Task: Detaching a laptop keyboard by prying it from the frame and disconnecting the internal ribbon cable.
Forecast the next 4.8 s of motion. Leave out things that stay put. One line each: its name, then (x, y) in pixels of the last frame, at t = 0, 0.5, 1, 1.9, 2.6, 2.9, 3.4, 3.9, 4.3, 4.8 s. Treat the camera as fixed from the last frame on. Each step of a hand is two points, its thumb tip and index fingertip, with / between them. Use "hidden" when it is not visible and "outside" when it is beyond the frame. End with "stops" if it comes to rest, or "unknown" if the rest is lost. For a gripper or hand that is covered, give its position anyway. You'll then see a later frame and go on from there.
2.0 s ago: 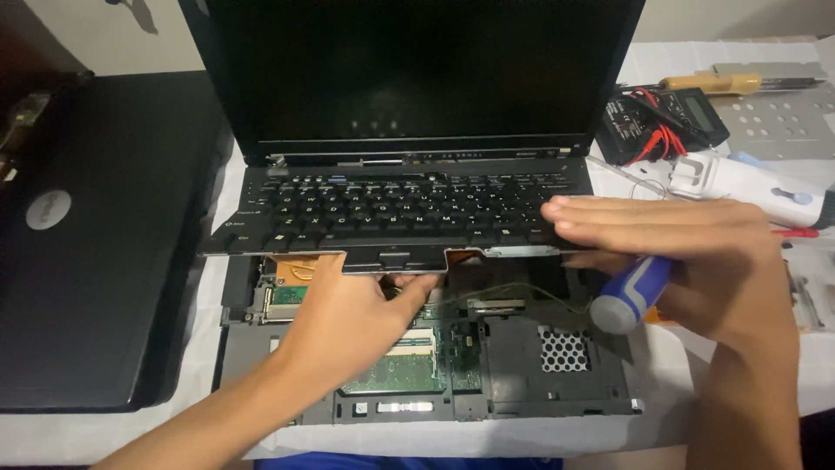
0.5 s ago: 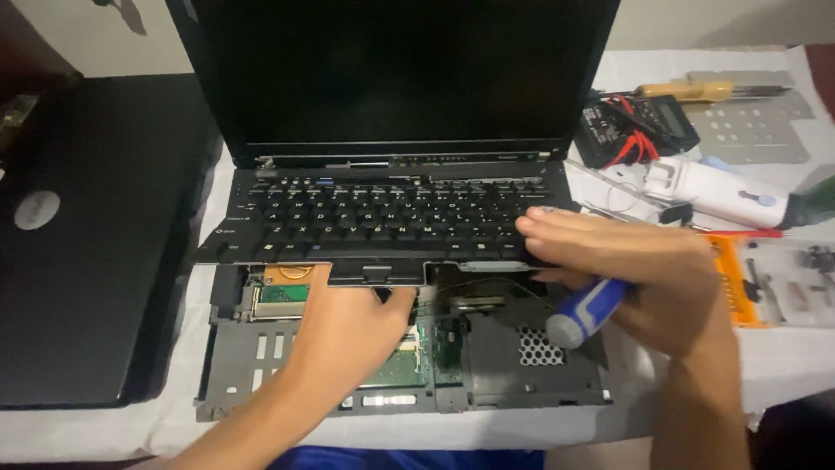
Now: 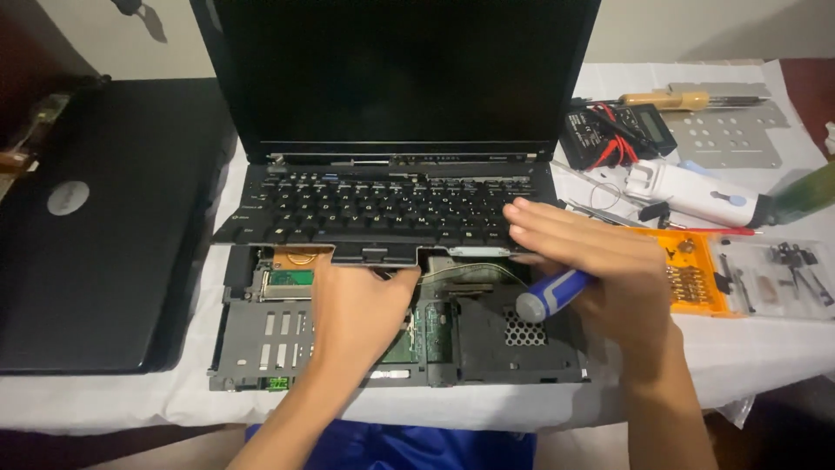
black laptop keyboard: (389, 211) (381, 175) (381, 164) (389, 207) stops
blue and grey screwdriver: (555, 291) (586, 205) (594, 185) (568, 272) (570, 270) (569, 272) (566, 273) (575, 266) stops
left hand: (405, 270)/(395, 266) (353, 239)/(396, 233) (406, 216)/(412, 225) (352, 293)/(403, 265) (361, 285)/(421, 258) (378, 285)/(419, 264) (372, 311)/(409, 282) (381, 298)/(428, 245) (384, 307)/(408, 282) (400, 285)/(402, 292)
right hand: (520, 263)/(511, 235) (541, 203)/(530, 180) (533, 181)/(536, 142) (526, 265)/(518, 228) (529, 259)/(518, 222) (527, 259)/(518, 224) (527, 263)/(517, 225) (536, 286)/(523, 228) (530, 272)/(522, 225) (531, 259)/(522, 225)

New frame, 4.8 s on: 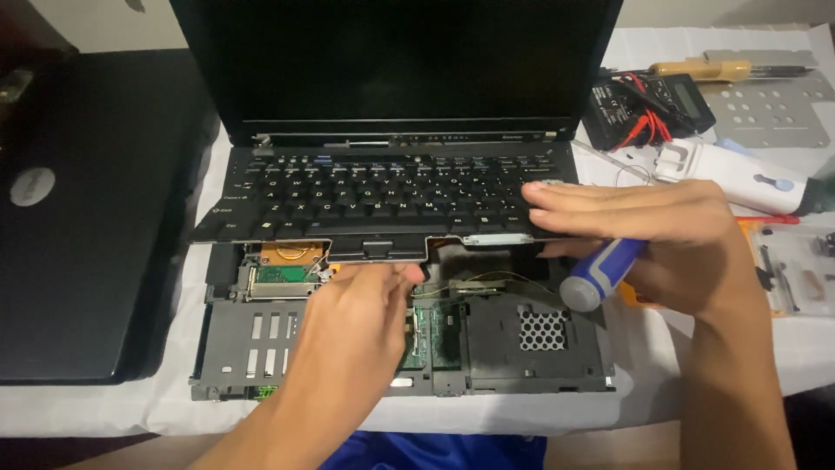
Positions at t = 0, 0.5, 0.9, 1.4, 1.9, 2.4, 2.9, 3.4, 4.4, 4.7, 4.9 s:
left hand: (399, 285)/(402, 292) (396, 277)/(404, 285) (397, 279)/(400, 307) (385, 290)/(421, 274) (368, 335)/(431, 244) (355, 322)/(417, 261) (375, 258)/(397, 262) (369, 279)/(407, 256) (337, 293)/(398, 271) (335, 303)/(396, 269) (340, 310)/(397, 285)

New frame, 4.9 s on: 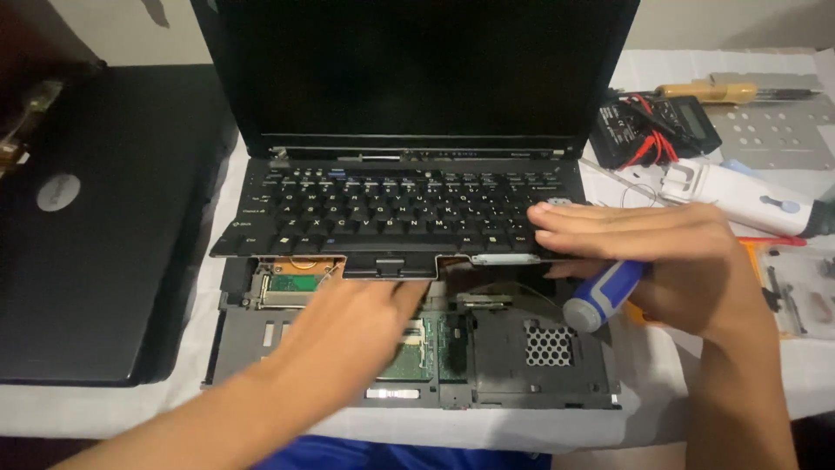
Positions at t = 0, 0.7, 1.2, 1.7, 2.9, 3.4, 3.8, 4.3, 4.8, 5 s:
black laptop keyboard: (398, 215) (397, 214) (400, 217) (402, 212) (398, 215) (398, 217) (395, 215) (399, 221) (397, 235) (393, 250)
blue and grey screwdriver: (605, 294) (608, 292) (612, 285) (620, 272) (621, 277) (617, 279) (618, 282) (623, 290) (588, 316) (575, 328)
left hand: (347, 321)/(404, 297) (350, 337)/(405, 317) (350, 320)/(451, 252) (360, 314)/(437, 285) (378, 316)/(420, 296) (401, 314)/(423, 304) (429, 309)/(437, 320) (407, 330)/(461, 301) (328, 366)/(353, 350) (306, 327)/(267, 254)
right hand: (552, 283)/(544, 240) (554, 284)/(545, 236) (558, 298)/(553, 235) (569, 281)/(557, 229) (563, 277)/(553, 238) (556, 291)/(549, 235) (558, 294)/(549, 238) (568, 292)/(554, 259) (548, 327)/(530, 269) (543, 336)/(521, 283)

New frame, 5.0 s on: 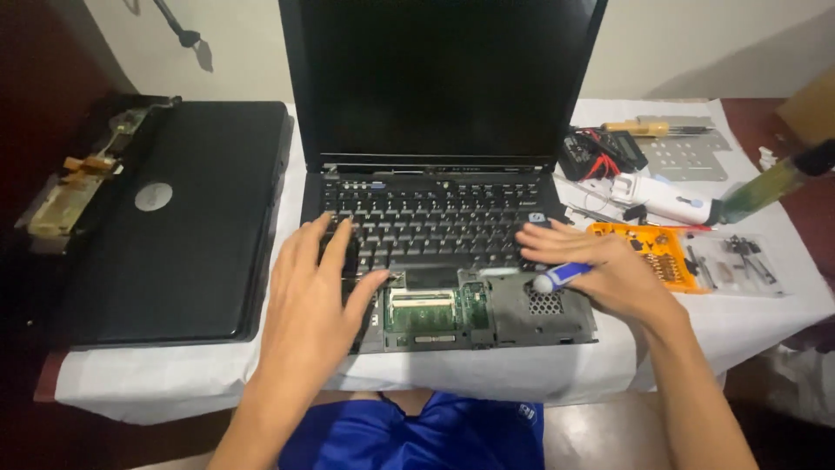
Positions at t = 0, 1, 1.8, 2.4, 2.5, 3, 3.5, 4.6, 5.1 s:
blue and grey screwdriver: (564, 275) (540, 313) (533, 352) (520, 348) (519, 348) (486, 317) (527, 343) (449, 329) (452, 326)
left hand: (384, 275)/(351, 227) (402, 285)/(405, 266) (437, 291)/(445, 258) (438, 286)/(447, 253) (435, 280)/(449, 248) (441, 287)/(445, 255) (432, 294)/(437, 261) (387, 300)/(384, 282) (414, 312)/(389, 269)
right hand: (542, 285)/(524, 249) (520, 305)/(508, 288) (518, 332)/(515, 296) (511, 320)/(507, 285) (506, 321)/(505, 284) (502, 325)/(487, 279) (553, 337)/(507, 295) (469, 293)/(442, 282) (450, 295)/(438, 278)

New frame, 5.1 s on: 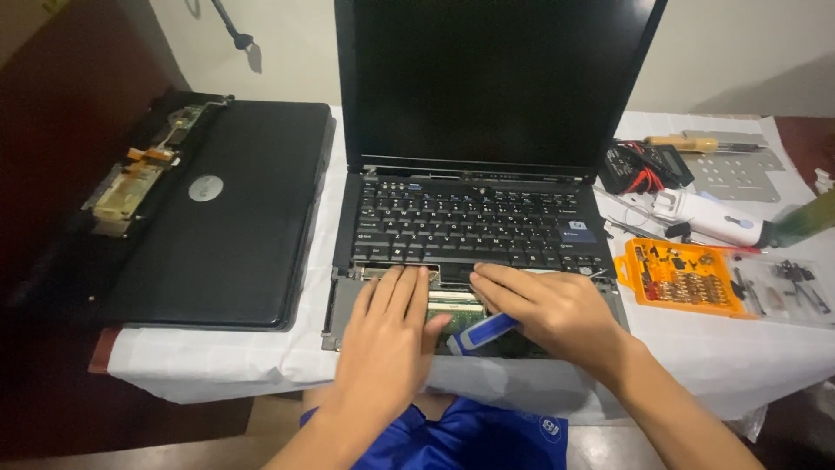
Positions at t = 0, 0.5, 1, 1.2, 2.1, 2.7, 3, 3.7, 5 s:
blue and grey screwdriver: (485, 332) (488, 341) (487, 341) (484, 332) (535, 303) (538, 297) (540, 298) (570, 279) (718, 328)
black palm rest panel with orange ribbon cable: (136, 178) (136, 178) (136, 178) (136, 178) (136, 178) (136, 178) (136, 178) (136, 178) (195, 199)
left hand: (447, 315)/(425, 271) (442, 312)/(429, 281) (408, 272)/(405, 244) (412, 266)/(402, 242) (430, 267)/(430, 238) (428, 261)/(420, 230) (433, 258)/(423, 224) (410, 260)/(402, 232) (138, 253)/(97, 205)
right hand: (485, 300)/(474, 283) (496, 307)/(479, 294) (494, 301)/(475, 295) (492, 300)/(473, 291) (526, 291)/(518, 266) (525, 286)/(512, 260) (523, 288)/(512, 258) (580, 277)/(559, 241) (708, 282)/(656, 232)

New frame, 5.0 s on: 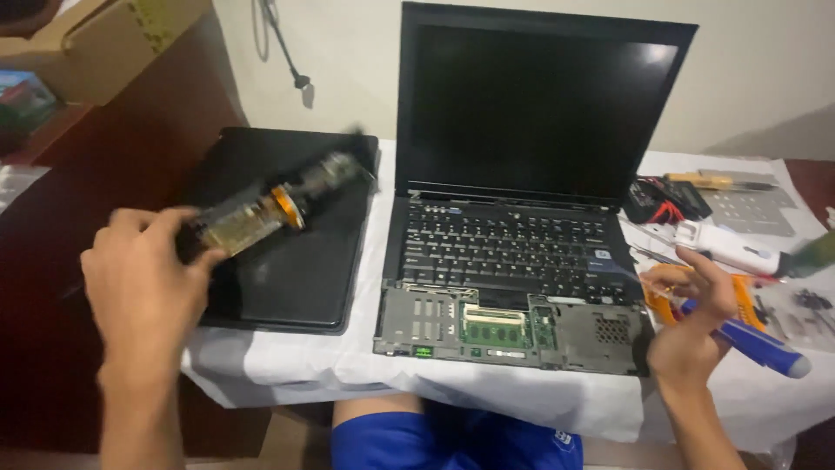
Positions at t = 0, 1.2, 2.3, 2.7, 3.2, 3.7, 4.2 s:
blue and grey screwdriver: (744, 339) (745, 318) (718, 334) (719, 338) (724, 350) (728, 351) (728, 356)
black palm rest panel with orange ribbon cable: (261, 213) (557, 260) (524, 269) (524, 270) (510, 284) stops
left hand: (219, 256)/(192, 212) (503, 245)/(514, 211) (537, 317)/(546, 317) (533, 321)/(540, 322) (535, 329)/(542, 331) (533, 336)/(540, 335) (546, 332)/(533, 336)
right hand: (732, 295)/(680, 255) (680, 264)/(680, 277) (657, 275)/(652, 272) (657, 285)/(651, 281) (656, 308)/(662, 305) (653, 314)/(671, 314) (663, 326)/(670, 320)

